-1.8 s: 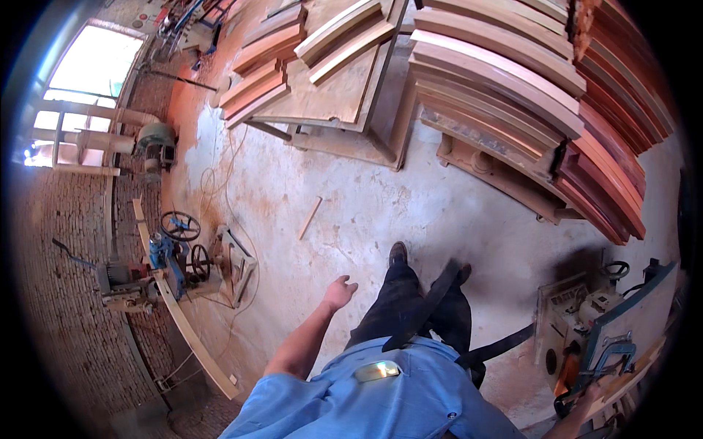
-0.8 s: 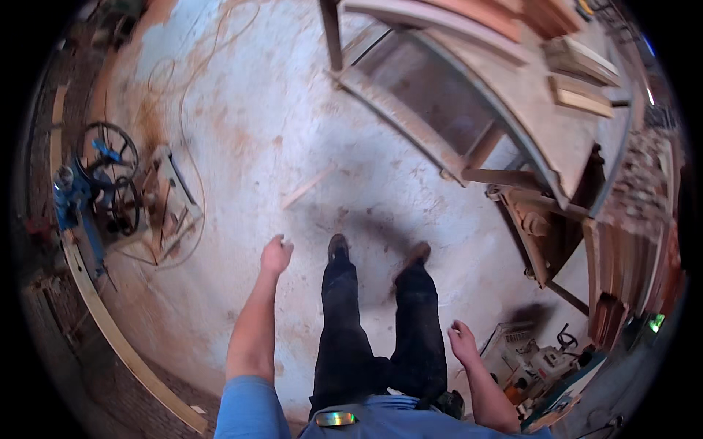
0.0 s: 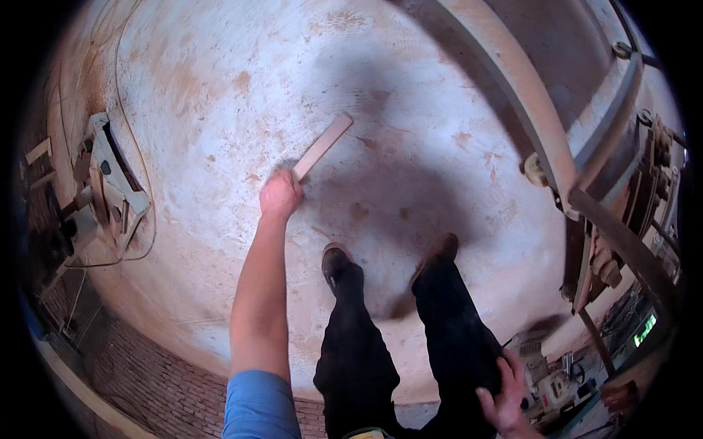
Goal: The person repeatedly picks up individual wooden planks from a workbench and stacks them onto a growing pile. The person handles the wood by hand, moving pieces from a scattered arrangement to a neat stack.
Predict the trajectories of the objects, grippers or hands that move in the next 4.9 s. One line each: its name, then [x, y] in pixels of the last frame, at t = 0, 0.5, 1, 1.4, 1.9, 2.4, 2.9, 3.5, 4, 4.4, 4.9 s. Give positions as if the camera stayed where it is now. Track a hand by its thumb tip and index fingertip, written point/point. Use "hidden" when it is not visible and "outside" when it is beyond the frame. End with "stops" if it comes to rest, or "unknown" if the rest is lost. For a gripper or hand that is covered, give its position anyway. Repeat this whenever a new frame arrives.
pale pink wooden slat: [321, 148] outside hidden hidden hidden hidden hidden hidden hidden hidden hidden
left hand: [299, 184]/[290, 179] outside unknown
right hand: [478, 392]/[499, 363] [482, 401]/[493, 378] [565, 410]/[565, 397] [586, 417]/[584, 403] unknown

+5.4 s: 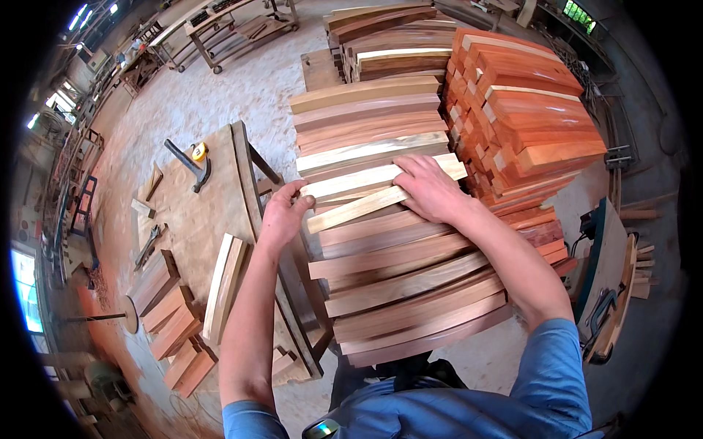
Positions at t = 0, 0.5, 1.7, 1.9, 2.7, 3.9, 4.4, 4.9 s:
cream yellow wooden plank: [384, 199] [385, 202] [383, 220] [370, 207] [303, 230] [263, 300] [267, 295] [263, 307]
cream yellow wooden plank: [376, 177] [381, 188] [381, 207] [368, 194] [302, 191] [257, 295] [259, 290] [253, 303]
left hand: [309, 199]/[305, 185] [311, 214]/[307, 202] [303, 207]/[306, 205] [303, 194]/[307, 200] [237, 245]/[236, 230] [265, 341]/[243, 327] [263, 339]/[239, 323] [242, 352]/[244, 346]
right hand: [407, 198]/[403, 182] [411, 202]/[409, 185] [406, 221]/[409, 201] [412, 205]/[415, 185] [344, 206]/[338, 176] [259, 299]/[248, 290] [268, 313]/[279, 315] [259, 310]/[269, 308]

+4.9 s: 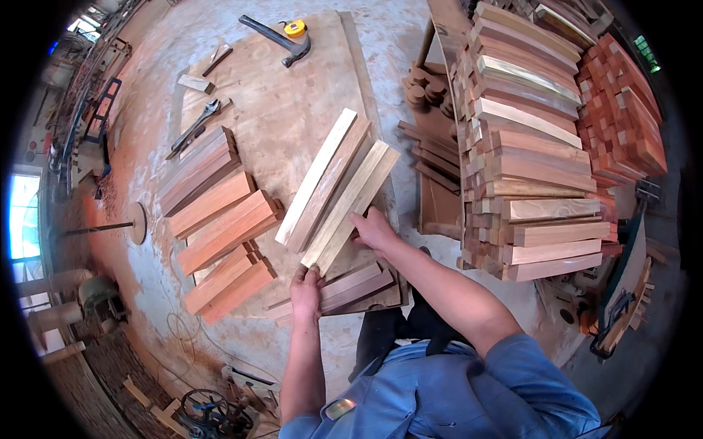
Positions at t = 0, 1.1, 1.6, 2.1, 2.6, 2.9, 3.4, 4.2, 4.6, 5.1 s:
cream yellow wooden plank: [357, 211] [337, 188] stops
cream yellow wooden plank: [344, 204] [329, 183] stops
light pinkish curved plank: [555, 251] [555, 251] [553, 245] [565, 253] [569, 201] [560, 185] [545, 191] [500, 176] [387, 207] [345, 200]
grey-tan curved plank: [552, 209] [552, 209] [552, 209] [552, 209] [552, 209] [552, 209] [544, 208] [509, 194] [405, 216] [359, 206]
left hand: [313, 266]/[313, 259] [411, 268]/[409, 246] [493, 264]/[489, 250] [495, 272]/[495, 253] [502, 199]/[490, 181] [497, 186]/[484, 169] [492, 185]/[481, 172] [415, 234]/[408, 218] [360, 310]/[346, 298] [329, 272]/[317, 259]
right hand: [350, 214]/[356, 214] [512, 303]/[511, 289] [586, 248]/[587, 241] [596, 254]/[601, 242] [610, 204]/[608, 190] [604, 191]/[600, 180] [594, 190]/[588, 189] [573, 132]/[563, 119] [434, 194]/[403, 188] [346, 187]/[349, 191]

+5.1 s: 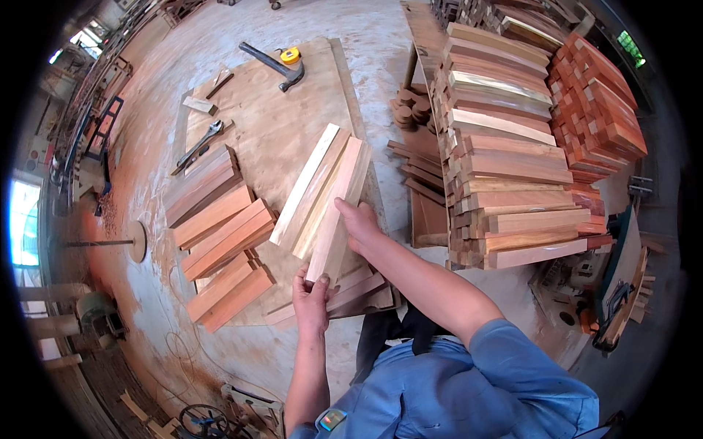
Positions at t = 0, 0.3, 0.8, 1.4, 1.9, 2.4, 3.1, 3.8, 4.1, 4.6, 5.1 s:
light pinkish curved plank: [335, 211] [326, 207] [327, 197] stops
grey-tan curved plank: [348, 216] [339, 212] [335, 202] stops
cream planks with grey streaks: [501, 88] [501, 88] [501, 88] [501, 88] [495, 90] [489, 118] [483, 115] [481, 118] [484, 114] [444, 147] [359, 233]
left hand: [322, 276]/[311, 265] [304, 266]/[296, 256] [298, 259]/[294, 251] [328, 270]/[324, 263] [350, 277]/[347, 269] [350, 294]/[344, 287] [386, 264]/[379, 248] [358, 283]/[349, 274] [376, 269]/[367, 257] [419, 234]/[387, 190] [363, 269]/[339, 245]
right hand: [336, 198]/[339, 203] [325, 213]/[338, 214] [333, 210]/[340, 200] [501, 122]/[501, 114] [513, 105]/[510, 90] [513, 127]/[506, 113] [508, 135]/[499, 113] [510, 136]/[501, 110] [512, 131]/[501, 106] [474, 133]/[460, 121] [356, 258]/[348, 243]

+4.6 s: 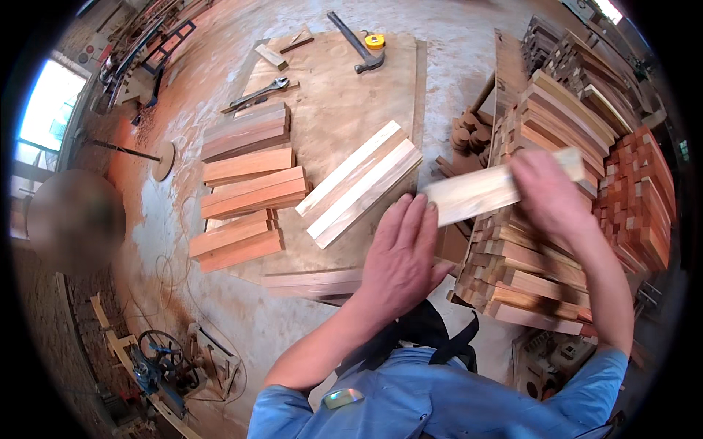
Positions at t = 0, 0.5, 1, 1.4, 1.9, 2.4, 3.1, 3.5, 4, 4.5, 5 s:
cream planks with grey streaks: [497, 188] [384, 234] [386, 217] stops
wide pinkish brown plank: [549, 232] [549, 232] [549, 232] [549, 232] [549, 232] [554, 234] [555, 261] [551, 257] [563, 250] [452, 252] [284, 295]
left hand: [442, 259]/[431, 206] [374, 268]/[361, 238] [377, 242]/[372, 222] [362, 256]/[366, 239] [408, 255]/[414, 234] [495, 209]/[487, 197] [488, 226]/[479, 216] [492, 235]/[485, 218] [486, 227]/[477, 211] [355, 249]/[354, 234] [244, 292]/[249, 281]
right hand: [527, 186]/[519, 169] [373, 256]/[371, 239] [387, 229]/[388, 234] [377, 231]/[382, 228] [582, 254]/[587, 243] [586, 259]/[586, 249] [590, 266]/[585, 268] [588, 265]/[578, 269] [608, 253]/[601, 249] [555, 217]/[549, 197] [370, 255]/[372, 245]

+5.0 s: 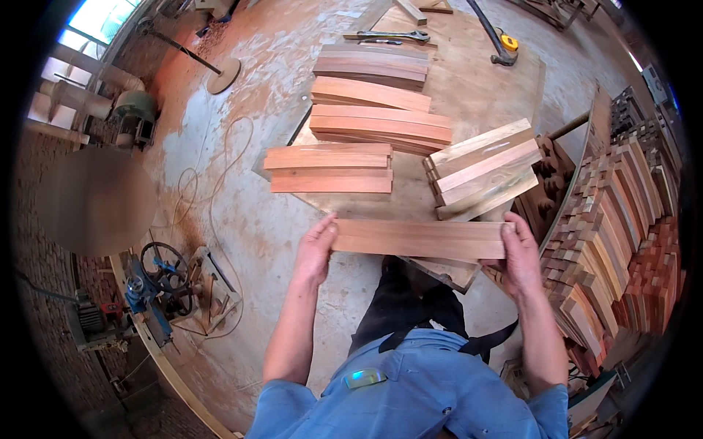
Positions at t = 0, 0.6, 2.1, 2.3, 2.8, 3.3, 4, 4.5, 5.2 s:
wide pinkish brown plank: [418, 238] [356, 224] [323, 166] stops
tan curved wooden plank: [593, 306] [593, 306] [593, 306] [591, 303] [614, 276] [601, 273] [587, 284] [579, 291] [531, 259]
left hand: [332, 226]/[335, 216] [343, 246]/[328, 211] [385, 197]/[381, 167] [510, 248]/[527, 223] [546, 279]/[558, 255] [561, 278]/[575, 271] [562, 284]/[573, 277] [564, 287]/[578, 268] [541, 279]/[552, 259]
right hand: [505, 224]/[500, 216] [420, 217]/[419, 210] [568, 332]/[583, 318] [599, 325]/[615, 313] [620, 311]/[629, 300] [609, 304]/[616, 293] [598, 309]/[603, 298] [587, 327]/[603, 300] [558, 297]/[571, 260]

